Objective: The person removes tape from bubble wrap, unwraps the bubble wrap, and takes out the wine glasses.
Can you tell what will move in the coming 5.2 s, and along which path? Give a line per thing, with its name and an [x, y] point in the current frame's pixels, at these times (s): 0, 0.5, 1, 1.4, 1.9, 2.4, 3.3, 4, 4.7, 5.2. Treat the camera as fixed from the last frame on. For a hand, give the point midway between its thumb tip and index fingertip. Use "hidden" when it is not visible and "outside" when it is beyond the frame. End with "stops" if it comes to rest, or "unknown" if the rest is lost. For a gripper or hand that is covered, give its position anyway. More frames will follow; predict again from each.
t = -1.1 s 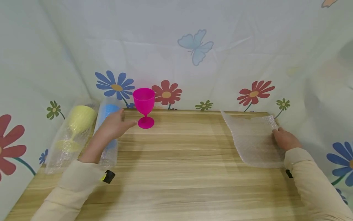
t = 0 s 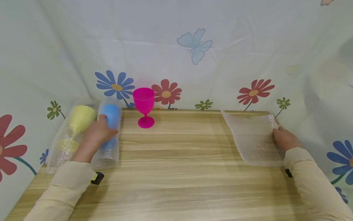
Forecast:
blue plastic wine glass: [110, 122] [112, 129] [116, 133] [117, 137] [119, 144] [128, 150] [140, 153] [152, 152] [154, 149] [149, 149]
clear bubble wrap sheet: [109, 138] [111, 144] [115, 148] [117, 152] [120, 159] [128, 166] [143, 170] [156, 169] [159, 167] [154, 167]
left hand: [109, 122] [111, 129] [116, 137] [117, 139] [121, 145] [130, 152] [143, 154] [155, 153] [155, 151] [149, 152]
right hand: [272, 135] [273, 135] [272, 134] [270, 128] [257, 131] [236, 132] [197, 148] [169, 165] [161, 167] [153, 169]

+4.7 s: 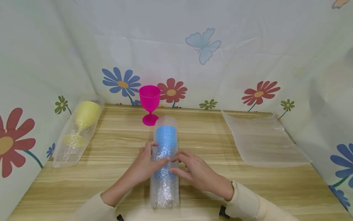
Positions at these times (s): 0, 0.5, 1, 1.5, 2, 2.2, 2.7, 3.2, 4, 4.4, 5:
blue plastic wine glass: [165, 148] [162, 148] [158, 147] [156, 147] [155, 147] stops
clear bubble wrap sheet: [165, 165] [161, 165] [157, 164] [155, 163] [154, 163] stops
strip of clear tape: hidden hidden hidden hidden hidden hidden [158, 165] [157, 165] [166, 163] [177, 165] hidden
left hand: [160, 149] [154, 150] [151, 151] [149, 152] [148, 159] [147, 162] [152, 164] [149, 161] [145, 159] stops
right hand: [166, 165] [158, 167] [158, 166] [158, 171] [157, 168] [156, 168] [156, 166] [159, 165] [166, 161] [177, 164] [173, 158]

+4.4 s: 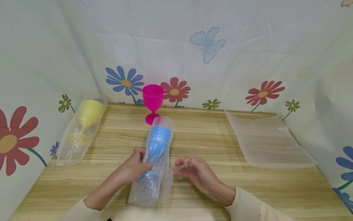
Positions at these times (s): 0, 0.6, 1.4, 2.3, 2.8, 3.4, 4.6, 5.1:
blue plastic wine glass: [156, 149] [156, 149] [158, 152] [160, 153] [160, 156] [163, 153] [167, 152] [167, 152]
clear bubble wrap sheet: [154, 164] [154, 164] [154, 166] [157, 172] [159, 175] [161, 175] stops
left hand: [146, 159] [146, 160] [150, 149] [156, 142] [158, 146] [163, 147] [166, 148] [166, 147]
right hand: [180, 165] [177, 158] [167, 163] [168, 151] [167, 149] [164, 148] [169, 150] [169, 151]

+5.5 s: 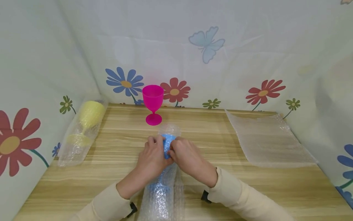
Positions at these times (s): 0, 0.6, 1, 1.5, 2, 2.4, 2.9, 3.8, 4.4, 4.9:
blue plastic wine glass: [167, 153] [167, 153] [167, 153] [167, 154] [167, 154] [166, 154] [163, 154] [159, 153] stops
strip of clear tape: hidden hidden hidden hidden hidden [175, 148] [177, 147] [189, 153] hidden hidden
left hand: [166, 148] [167, 148] [166, 148] [168, 148] [166, 148] [165, 147] [160, 146] [157, 144] [160, 142] [164, 145]
right hand: [167, 152] [168, 151] [167, 152] [166, 149] [170, 151] [173, 149] [175, 146] [183, 150] [171, 172] [173, 172]

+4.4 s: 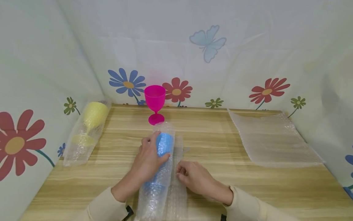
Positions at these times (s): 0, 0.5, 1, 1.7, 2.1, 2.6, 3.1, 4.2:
blue plastic wine glass: [163, 153] [160, 153] [158, 154] [153, 154] [151, 154] [148, 154] [149, 153] [145, 154]
clear bubble wrap sheet: [163, 175] [164, 175] [165, 175] [166, 175] [166, 174] [166, 174] [168, 173] [169, 171]
left hand: [162, 142] [166, 145] [160, 146] [160, 151] [154, 151] [152, 150] [155, 152] [144, 153]
right hand: [174, 172] [175, 172] [177, 170] [180, 169] [182, 169] [186, 167] [188, 166] [193, 165]

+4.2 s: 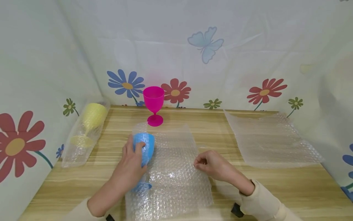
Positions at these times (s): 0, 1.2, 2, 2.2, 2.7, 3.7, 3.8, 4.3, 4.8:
blue plastic wine glass: [143, 155] [137, 156] [125, 157] [125, 157] [125, 157] [121, 158] stops
left hand: [143, 154] [131, 157] [120, 158] [118, 156] [119, 158] [116, 155] [117, 155] [122, 150] [118, 145]
right hand: [192, 166] [199, 168] [204, 171] [204, 171] [205, 168] stops

